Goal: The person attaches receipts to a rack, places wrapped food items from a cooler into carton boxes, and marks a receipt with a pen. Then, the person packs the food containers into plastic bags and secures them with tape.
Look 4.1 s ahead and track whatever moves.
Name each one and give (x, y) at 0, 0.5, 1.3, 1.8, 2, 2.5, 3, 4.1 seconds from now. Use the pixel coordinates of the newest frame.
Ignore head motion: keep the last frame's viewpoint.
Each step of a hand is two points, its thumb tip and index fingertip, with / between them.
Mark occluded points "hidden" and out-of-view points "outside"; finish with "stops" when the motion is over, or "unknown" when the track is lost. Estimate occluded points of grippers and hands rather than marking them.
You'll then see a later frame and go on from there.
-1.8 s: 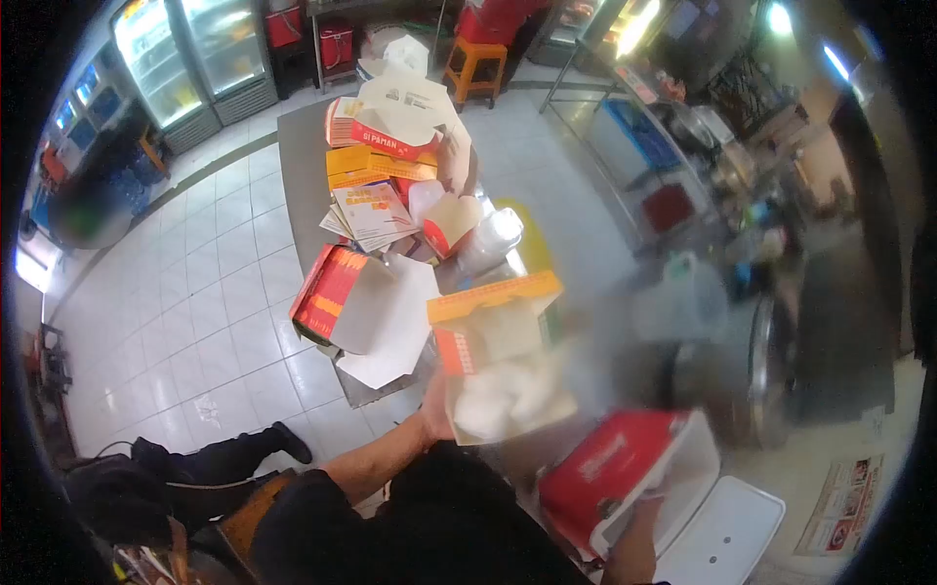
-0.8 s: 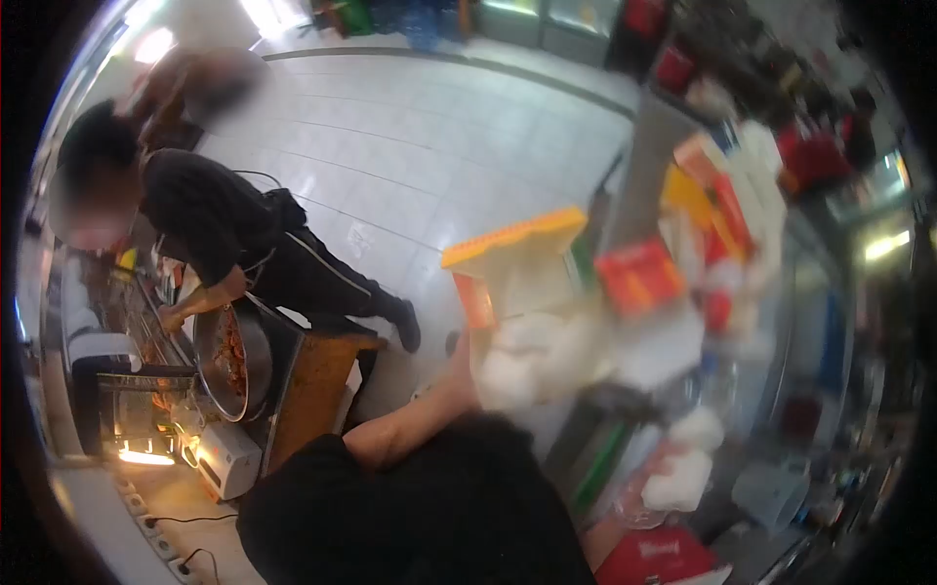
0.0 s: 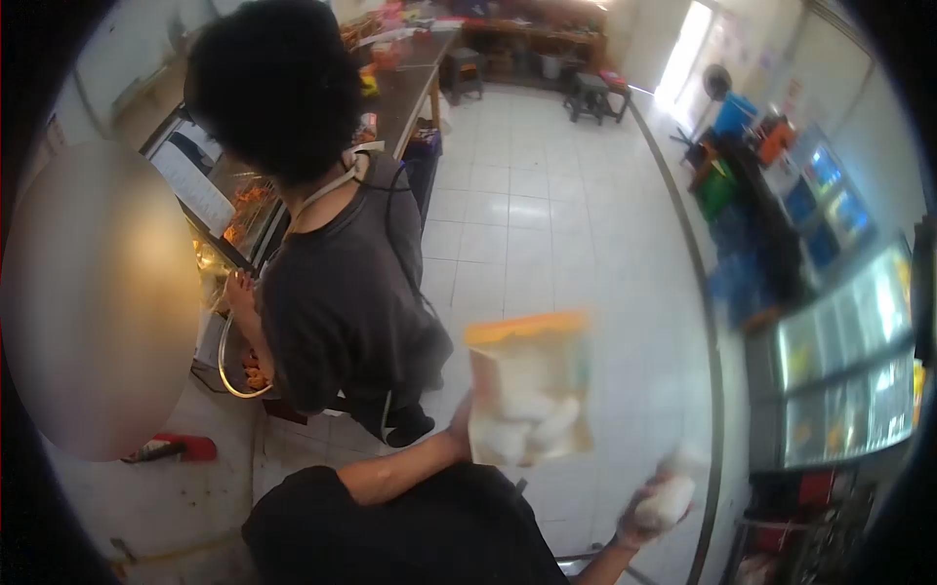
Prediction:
open carton box with orange flap: (529, 390) (518, 231) (426, 136) (390, 115) (386, 115) (384, 113) (377, 99) (383, 107)
white wrapped food bundles: (668, 494) (646, 261) (516, 86) (457, 65) (438, 65) (383, 95) (379, 102) (371, 105)
left hand: (502, 389)/(539, 399) (499, 224)/(528, 209) (421, 126)/(430, 120) (384, 109)/(390, 104) (377, 109)/(382, 106) (388, 99)/(381, 107) (384, 82)/(372, 84) (389, 85)/(383, 99)
right hand: (692, 503)/(682, 472) (667, 250)/(644, 239) (524, 74)/(508, 79) (461, 51)/(451, 60) (437, 52)/(430, 62) (386, 73)/(377, 80) (389, 82)/(381, 81) (387, 97)/(380, 106)

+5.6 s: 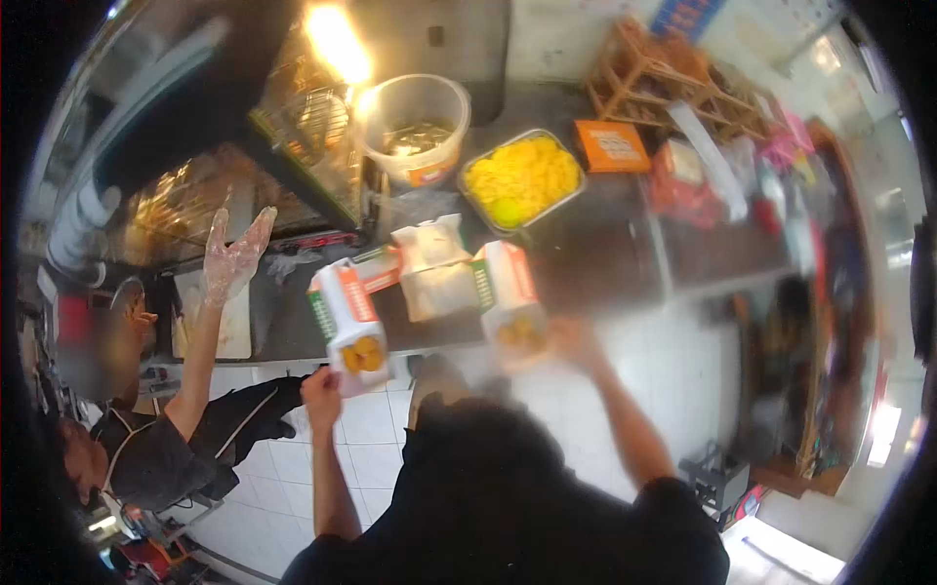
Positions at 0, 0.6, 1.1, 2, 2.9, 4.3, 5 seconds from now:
small white carton of nuggets: (350, 328) (524, 290) (535, 309) (536, 305) (565, 301) (743, 256) (748, 266)
small white carton of nuggets: (511, 304) (596, 240) (585, 240) stops
left hand: (335, 375)/(334, 375) (534, 329)/(528, 327) (578, 332)/(565, 335) (516, 322)/(487, 321) (553, 322)/(546, 317) (749, 291)/(742, 283) (746, 274)/(740, 269)
right hand: (547, 336)/(547, 326) (627, 253)/(624, 244) (625, 113)/(642, 112) (618, 220)/(613, 213) (597, 301)/(597, 290) (756, 256)/(750, 246) (774, 224)/(774, 216)

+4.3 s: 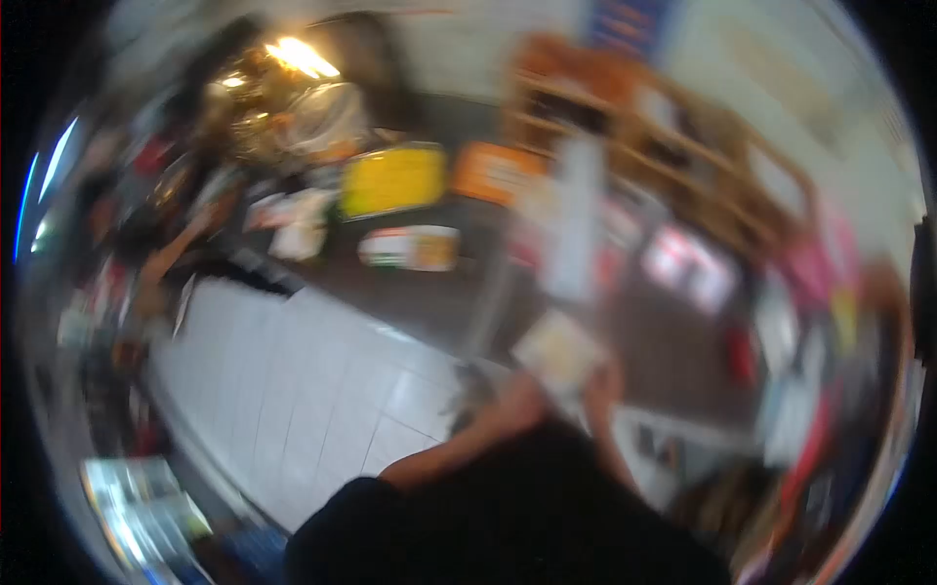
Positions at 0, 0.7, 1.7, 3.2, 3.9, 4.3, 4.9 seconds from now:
small white carton of nuggets: (561, 352) (555, 367) (538, 347) (600, 344) (613, 333) stops
small white carton of nuggets: (410, 249) (410, 249) (410, 249) (419, 248) (402, 287) (414, 284) (456, 336)
left hand: (546, 403)/(550, 389) (546, 376)/(559, 370) (525, 364)/(549, 360) (388, 248)/(381, 254) (382, 319)/(389, 296) (396, 289)/(397, 283) (425, 318)/(461, 320)
right hand: (587, 366)/(591, 348) (740, 370)/(748, 360) (712, 375)/(712, 375) (591, 350)/(605, 347) (400, 325)/(398, 312) (422, 282)/(439, 271) (478, 330)/(500, 326)

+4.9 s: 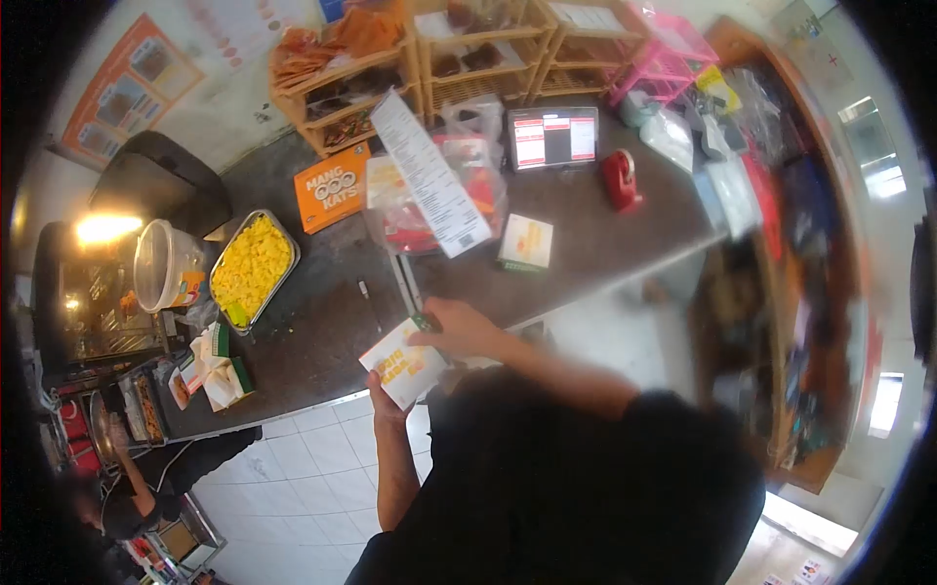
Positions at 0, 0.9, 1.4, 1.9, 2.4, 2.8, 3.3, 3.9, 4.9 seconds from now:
small white carton of nuggets: (526, 243) (526, 243) (526, 243) (526, 243) (513, 242) (577, 249) (593, 247) (566, 237) (566, 237)
small white carton of nuggets: (404, 363) (559, 270) (579, 253) (608, 268) hidden hidden hidden hidden hidden
long paper receipt: (430, 173) (430, 173) (430, 173) (430, 173) (430, 173) (430, 173) (410, 165) (347, 326) (346, 326)
pen: (367, 300) (367, 300) (367, 300) (367, 300) (367, 300) (367, 300) (367, 300) (367, 300) (333, 311)
left hand: (366, 371)/(396, 344) (549, 285)/(551, 277) (562, 270)/(554, 260) (572, 273)/(562, 257) (512, 257)/(490, 253) (559, 254)/(552, 244) (405, 156)/(390, 149) (337, 343)/(318, 342) (353, 354)/(320, 331)
right hand: (416, 343)/(431, 322) (641, 188)/(643, 182) (641, 210)/(640, 212) (615, 256)/(608, 259) (540, 225)/(531, 216) (589, 243)/(572, 241) (588, 265)/(590, 243) (458, 264)/(465, 257) (318, 316)/(317, 312)

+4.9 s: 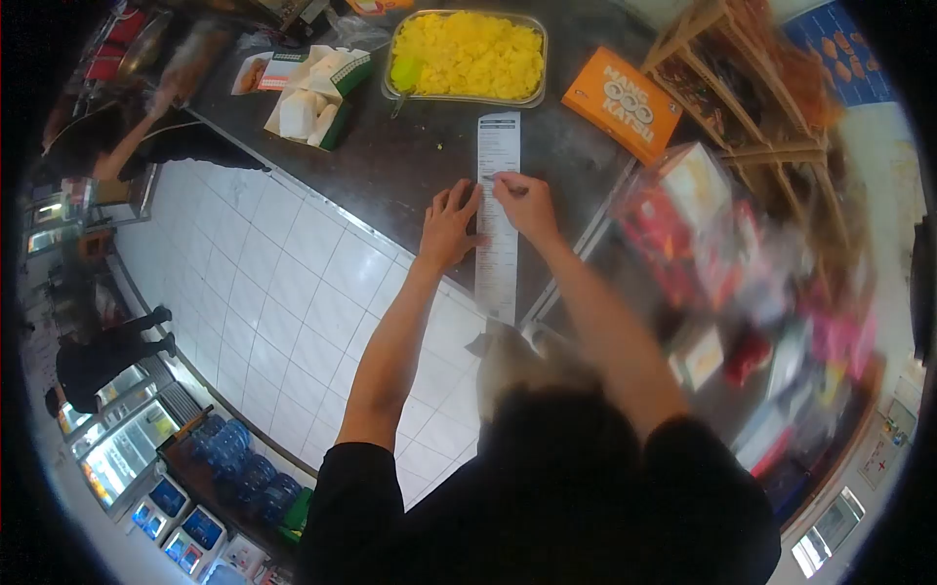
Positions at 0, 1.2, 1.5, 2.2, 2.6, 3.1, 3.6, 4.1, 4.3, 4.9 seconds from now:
small white carton of nuggets: (697, 355) (697, 355) (697, 355) (694, 356) (742, 368) (740, 271) (746, 238) (718, 193) (709, 197) (694, 186)
pen: (509, 187) (525, 260) (523, 256) (554, 174) stops
clear plastic bag of food boxes: (688, 227) (688, 227) (688, 227) (688, 227) (691, 222) (699, 247) (704, 235) (703, 238) (706, 237) (696, 237)
left hand: (480, 242)/(480, 190) (489, 268)/(489, 197) (490, 268)/(489, 197) (700, 356)/(687, 323) (739, 275)/(753, 252) (786, 256)/(789, 242) (780, 224)/(782, 204) (803, 229)/(803, 218) (802, 230)/(798, 229) (486, 204)/(489, 182)
right hand: (501, 181)/(501, 173) (518, 270)/(515, 258) (518, 280)/(523, 249) (700, 371)/(704, 356) (758, 384)/(754, 370) (772, 274)/(752, 249) (770, 235)/(780, 219) (732, 190)/(729, 181) (723, 181)/(719, 176) (681, 382)/(679, 373)

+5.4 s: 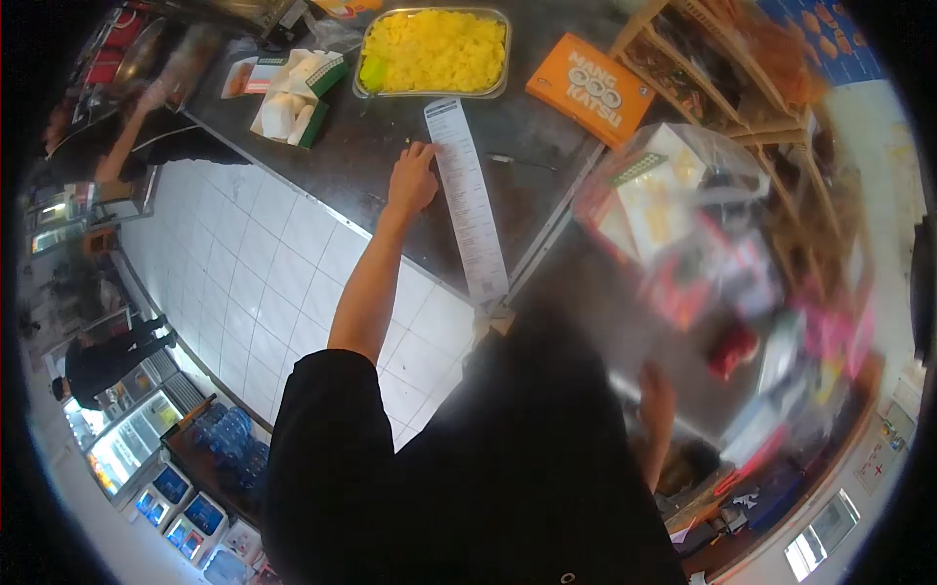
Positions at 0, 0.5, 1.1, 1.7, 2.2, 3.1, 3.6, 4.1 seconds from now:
left hand: (424, 170)/(438, 148) (421, 193)/(439, 170) (426, 208)/(443, 187) (436, 225)/(450, 205) (440, 255)/(460, 234) (454, 293)/(474, 276) (465, 295)/(467, 278) (463, 295)/(456, 284)
right hand: (643, 378)/(647, 366) (640, 372)/(644, 361) (635, 373)/(638, 359) (635, 375)/(638, 363) (635, 373)/(639, 356) (617, 380)/(624, 364) (586, 326)/(604, 302) (585, 318)/(587, 286)

